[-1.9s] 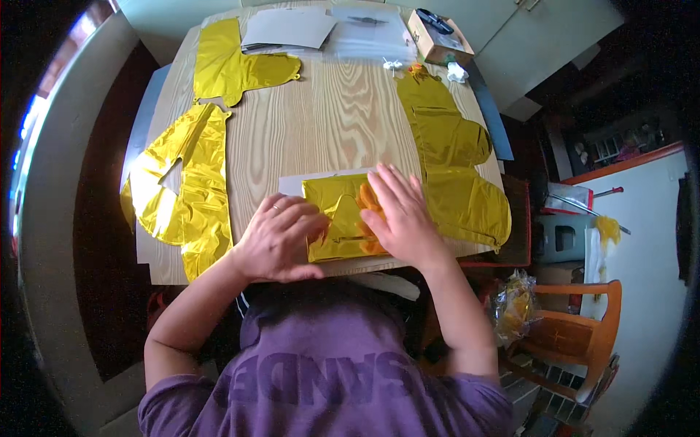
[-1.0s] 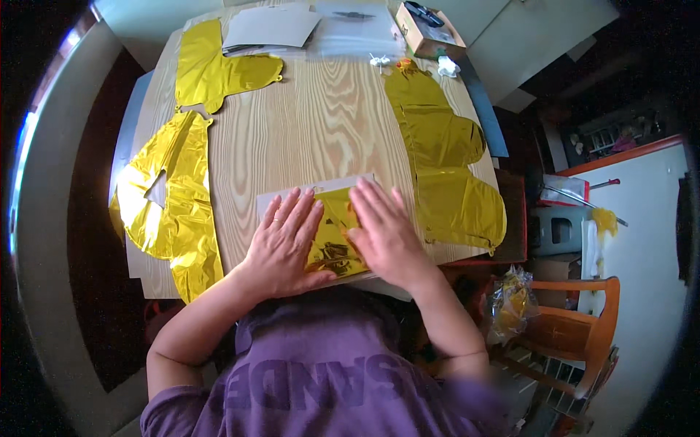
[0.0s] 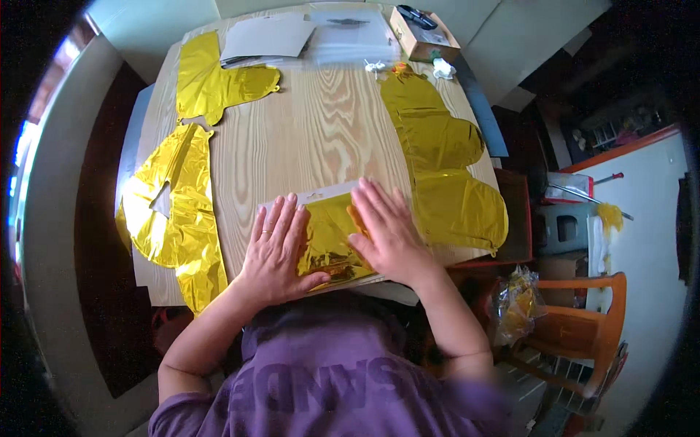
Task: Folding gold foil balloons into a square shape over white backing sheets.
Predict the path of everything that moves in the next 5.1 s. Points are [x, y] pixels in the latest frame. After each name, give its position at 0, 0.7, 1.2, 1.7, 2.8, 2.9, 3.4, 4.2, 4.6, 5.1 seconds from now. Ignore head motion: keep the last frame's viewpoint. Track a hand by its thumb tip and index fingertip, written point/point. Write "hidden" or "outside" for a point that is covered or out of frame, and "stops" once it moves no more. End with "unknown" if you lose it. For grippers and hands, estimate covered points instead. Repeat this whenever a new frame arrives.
folded gold foil balloon: [328, 239] [329, 250] [337, 249] [337, 244] [329, 236] [329, 237] [328, 244] [331, 267] [343, 273] [344, 263]
white backing sheet: [326, 237] [329, 247] [335, 246] [335, 241] [331, 233] [331, 234] [327, 241] [332, 265] [346, 271] [343, 262]
clear plastic bag with warning text: hidden hidden hidden [364, 35] [313, 153] [312, 150] [302, 153] [294, 167] [294, 180] [296, 205]
left hand: [326, 277]/[298, 207] [329, 279]/[310, 220] [331, 280]/[314, 222] [307, 267]/[302, 229] [287, 166]/[278, 169] [279, 153]/[274, 161] [282, 153]/[278, 151] [276, 189]/[274, 184] [280, 204]/[277, 199] [285, 231]/[286, 225]
right hand: [352, 237]/[361, 188] [341, 238]/[344, 198] [356, 37]/[378, 35] [389, 21]/[393, 24] [304, 211]/[299, 194] [304, 209]/[300, 191] [305, 190]/[298, 157] [382, 312]/[380, 316] [354, 306]/[351, 304] [363, 293]/[359, 273]

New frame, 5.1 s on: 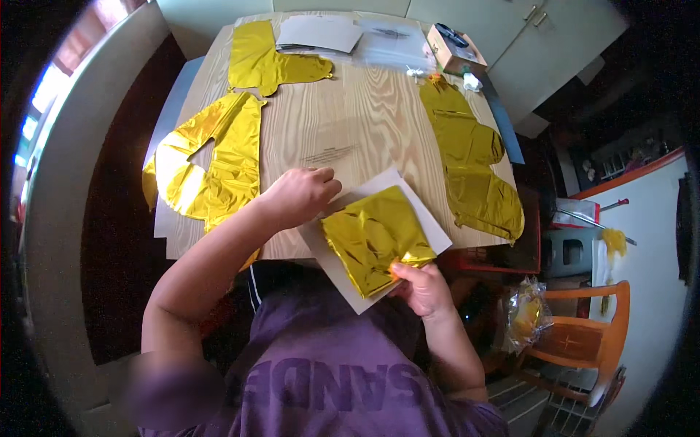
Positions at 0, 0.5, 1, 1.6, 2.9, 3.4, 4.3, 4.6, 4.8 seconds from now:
folded gold foil balloon: [376, 240] [367, 239] [358, 234] [340, 296] [334, 257] [346, 242] [352, 241] stops
white backing sheet: [375, 239] [367, 236] [356, 232] [341, 295] [336, 255] [347, 240] [353, 237] stops
clear plastic bag with warning text: [341, 175] [348, 187] [354, 214] [340, 283] [335, 252] [347, 240] [353, 237] stops
left hand: [327, 198]/[328, 192] [342, 222]/[340, 208] [330, 245]/[347, 233] [304, 259]/[313, 247] [300, 319]/[271, 251] [316, 295]/[296, 247] [315, 290]/[303, 246] [317, 292]/[309, 261] [311, 260]/[307, 225]
right hand: [396, 265]/[391, 248] [374, 265]/[373, 250] [365, 270]/[363, 252] [434, 258]/[407, 249] [394, 315]/[402, 266] [392, 288]/[413, 246] [394, 289]/[402, 251] stops

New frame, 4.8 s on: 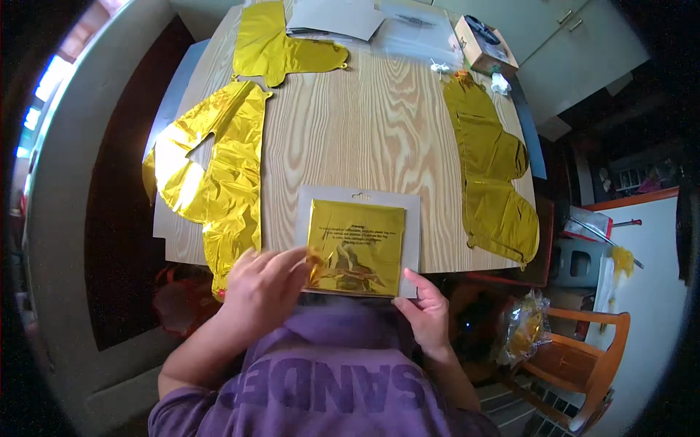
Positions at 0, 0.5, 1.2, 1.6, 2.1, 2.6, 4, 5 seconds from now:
folded gold foil balloon: [355, 248] [353, 243] [352, 233] [356, 226] [352, 222] [355, 223] [350, 217] [350, 212]
white backing sheet: [357, 245] [354, 238] [352, 228] [356, 222] [352, 218] [355, 219] [350, 214] [352, 210]
clear plastic bag with warning text: [357, 247] [354, 241] [352, 233] [356, 226] [352, 222] [356, 222] [350, 217] [351, 212]
thin white straw: hidden hidden hidden hidden hidden hidden [401, 239] [401, 223]
left hand: [308, 277]/[305, 241] [372, 249]/[367, 189] [315, 286]/[312, 244] [343, 290]/[351, 238] [346, 278]/[353, 233] [350, 279]/[359, 236] [333, 267]/[335, 256] [370, 275]/[391, 254]
right hand: [394, 300]/[403, 269] [393, 290]/[401, 263] [400, 282]/[403, 254] [399, 285]/[411, 252] [396, 268]/[410, 238] [367, 66]/[370, 62] [402, 268]/[414, 241] [414, 275]/[416, 269]

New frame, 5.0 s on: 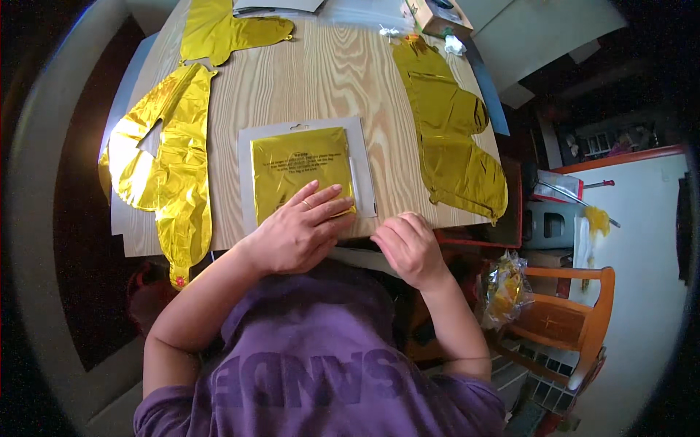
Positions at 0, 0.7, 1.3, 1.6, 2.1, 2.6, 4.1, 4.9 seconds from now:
folded gold foil balloon: [303, 177] [301, 177] [304, 180] [303, 181] [308, 184] [306, 184] [356, 177] [348, 165]
white backing sheet: [304, 175] [303, 175] [305, 178] [303, 179] [307, 181] [305, 182] [354, 176] [346, 164]
clear plastic bag with warning text: [304, 178] [303, 178] [305, 180] [303, 181] [307, 183] [305, 184] [355, 176] [347, 164]
left hand: [330, 242]/[351, 217] [329, 244]/[351, 216] [313, 264]/[325, 241] [203, 290]/[205, 289] [169, 238]/[168, 242] [194, 268]/[190, 270] [157, 230]/[159, 229] [145, 232]/[143, 230]
right hand: [379, 239]/[379, 231] [378, 239]/[382, 234] [349, 245]/[359, 236] [351, 249]/[358, 238] [354, 249]/[362, 240] [354, 256]/[356, 242] [406, 236]/[393, 213] [404, 235]/[386, 204]

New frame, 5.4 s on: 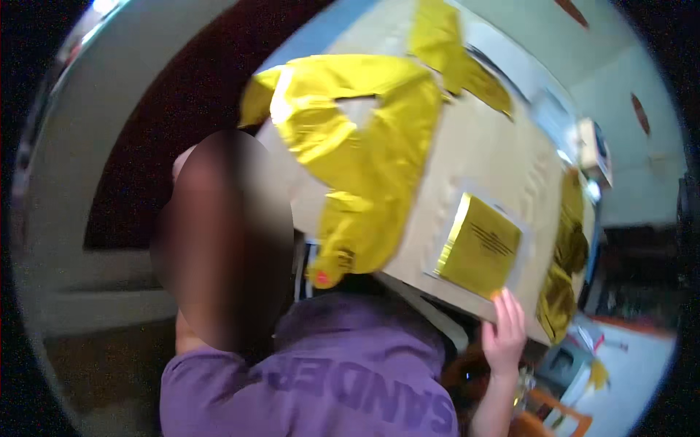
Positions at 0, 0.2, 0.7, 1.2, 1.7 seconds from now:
folded gold foil balloon: [479, 246] [469, 251] [477, 264] [467, 256] [462, 261]
white backing sheet: [478, 244] [469, 247] [479, 262] [468, 254] [464, 258]
clear plastic bag with warning text: [479, 245] [469, 250] [478, 263] [467, 254] [463, 259]
left hand: [212, 154]/[207, 145] [383, 332]/[408, 328] [414, 288]/[421, 284] [423, 277]/[438, 268] [405, 301]/[441, 288]
right hand: [492, 323]/[499, 298] [482, 320]/[493, 300] [484, 322]/[494, 315] [492, 303]/[509, 295] [492, 311]/[507, 301]

